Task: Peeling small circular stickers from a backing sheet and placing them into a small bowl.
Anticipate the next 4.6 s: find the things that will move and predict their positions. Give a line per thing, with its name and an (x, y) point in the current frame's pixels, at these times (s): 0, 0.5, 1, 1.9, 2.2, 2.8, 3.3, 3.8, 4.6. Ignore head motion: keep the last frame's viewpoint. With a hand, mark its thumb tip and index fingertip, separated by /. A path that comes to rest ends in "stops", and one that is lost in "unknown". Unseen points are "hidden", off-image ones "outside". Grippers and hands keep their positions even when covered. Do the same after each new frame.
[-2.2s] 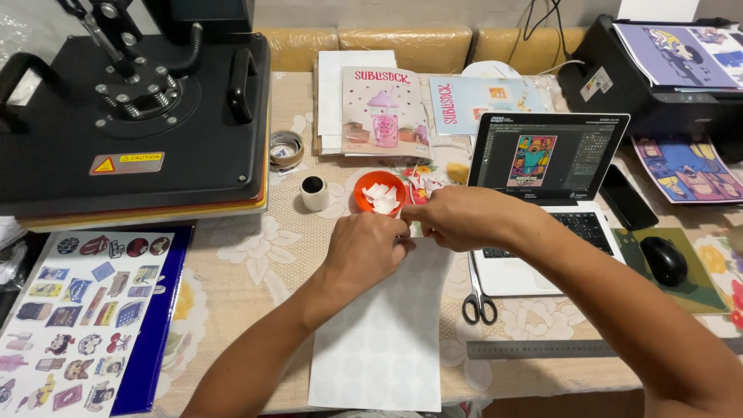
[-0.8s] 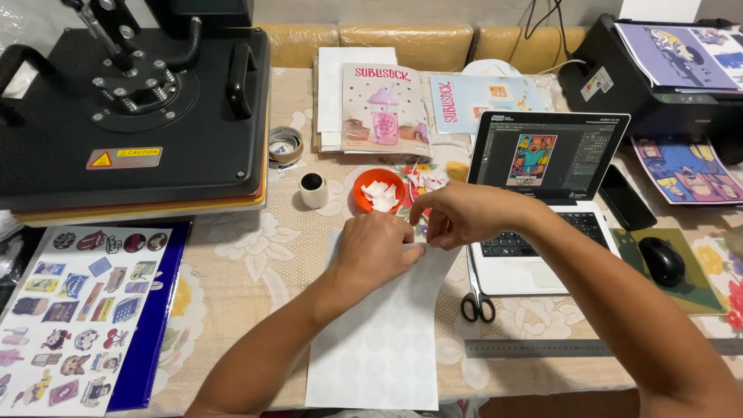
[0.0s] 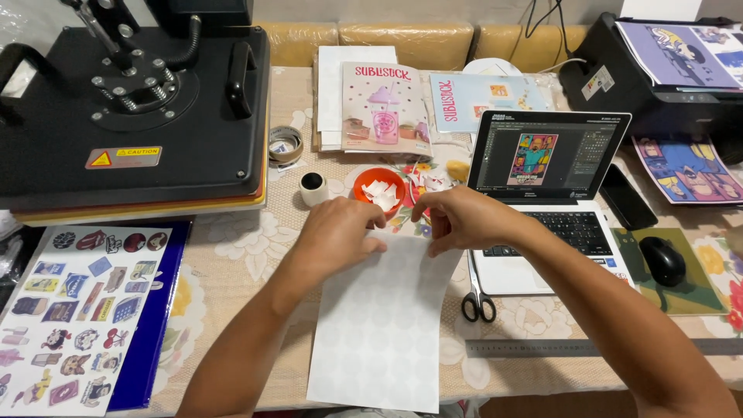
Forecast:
white sticker sheet with faint circles: (381, 319) (380, 314) (370, 305) (400, 307) (383, 312) stops
small strip of tape: hidden hidden hidden hidden hidden hidden hidden (388, 185) (395, 229)
left hand: (382, 249)/(382, 230) (375, 242)/(373, 214) (344, 230)/(332, 209) (318, 327)/(316, 299) (322, 289)/(305, 262) (326, 284)/(308, 252) (326, 284)/(307, 252) (323, 275)/(302, 240) (384, 229)/(387, 219)
right hand: (434, 253)/(415, 223) (425, 252)/(413, 225) (425, 262)/(423, 244) (402, 254)/(403, 249) (384, 261)/(384, 255) (373, 196)/(378, 192) (384, 192)/(385, 189) (392, 184)/(388, 186) (409, 233)/(400, 232)

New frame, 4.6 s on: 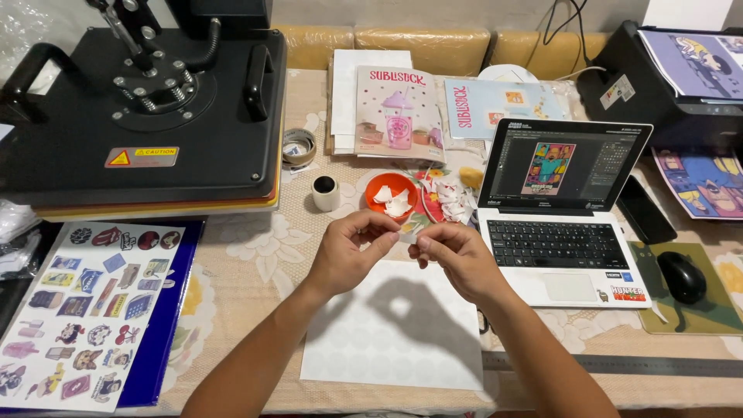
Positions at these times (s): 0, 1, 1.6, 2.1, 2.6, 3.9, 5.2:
small strip of tape: (406, 236) (413, 246) (401, 232) (387, 238) (393, 237) hidden (412, 232)
left hand: (396, 236)/(399, 226) (412, 250)/(413, 243) (388, 231)/(395, 230) (374, 231)/(378, 231) (391, 239)/(396, 232) (336, 305)/(324, 259) (353, 274)/(342, 261)
right hand: (421, 240)/(411, 239) (414, 250)/(410, 247) (449, 226)/(446, 226) (477, 194)/(472, 192) (396, 242)/(391, 233) (403, 263)/(429, 265) (415, 237)/(413, 228)

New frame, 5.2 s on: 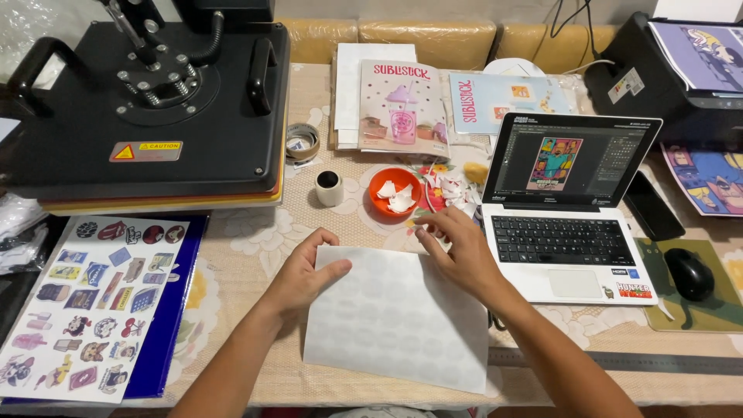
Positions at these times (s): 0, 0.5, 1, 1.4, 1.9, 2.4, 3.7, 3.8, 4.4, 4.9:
white sticker sheet with faint circles: (397, 315) (405, 317) (405, 317) (407, 315) (405, 313) (407, 308) (408, 307) (409, 306) (413, 308) (404, 287)
small strip of tape: (416, 228) (388, 240) (385, 241) (388, 232) (393, 225) (387, 237) (391, 241) (392, 243) (391, 251) hidden
left hand: (357, 269)/(345, 256) (363, 266)/(369, 252) (363, 264)/(373, 250) (363, 262)/(372, 248) (362, 257)/(369, 242) (365, 255)/(373, 240) (370, 258)/(375, 243) (369, 259)/(376, 243) (371, 259)/(379, 244) (366, 240)/(370, 222)
right hand: (419, 232)/(416, 224) (386, 236)/(383, 226) (382, 239)/(382, 227) (386, 234)/(386, 226) (400, 223)/(387, 210) (394, 239)/(387, 225) (394, 236)/(397, 215) (390, 241)/(390, 214) (393, 257)/(392, 229) (409, 253)/(413, 243)

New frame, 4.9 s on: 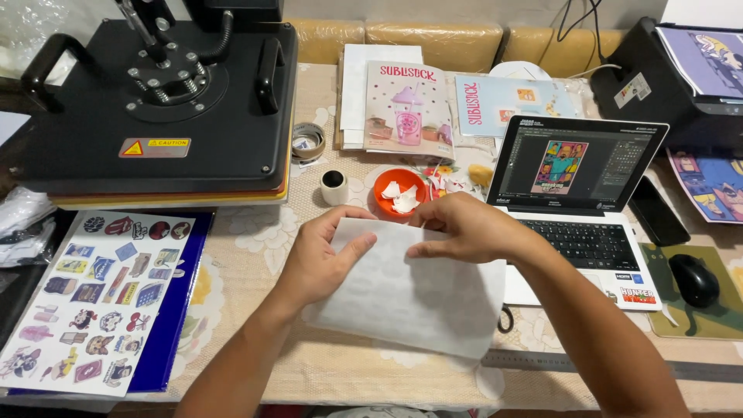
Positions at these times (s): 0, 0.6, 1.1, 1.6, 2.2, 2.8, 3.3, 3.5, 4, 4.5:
white sticker sheet with faint circles: (409, 286) (388, 225) (398, 211) (405, 221) (384, 293) (384, 296) (384, 294) (379, 297) stops
left hand: (371, 239)/(375, 221) (307, 199)/(296, 184) (319, 209)/(311, 170) (337, 240)/(313, 162) (312, 315)/(296, 245) (323, 263)/(297, 236) (387, 260)/(382, 236) (398, 259)/(396, 239) (401, 258)/(397, 239) (392, 249)/(390, 233)
right hand: (413, 253)/(417, 243) (488, 242)/(490, 227) (491, 232)/(491, 217) (494, 236)/(496, 222) (453, 299)/(475, 249) (436, 293)/(439, 268) (435, 287)/(443, 260) (438, 267)/(451, 245) (404, 203)/(401, 194) (400, 192)/(399, 185)

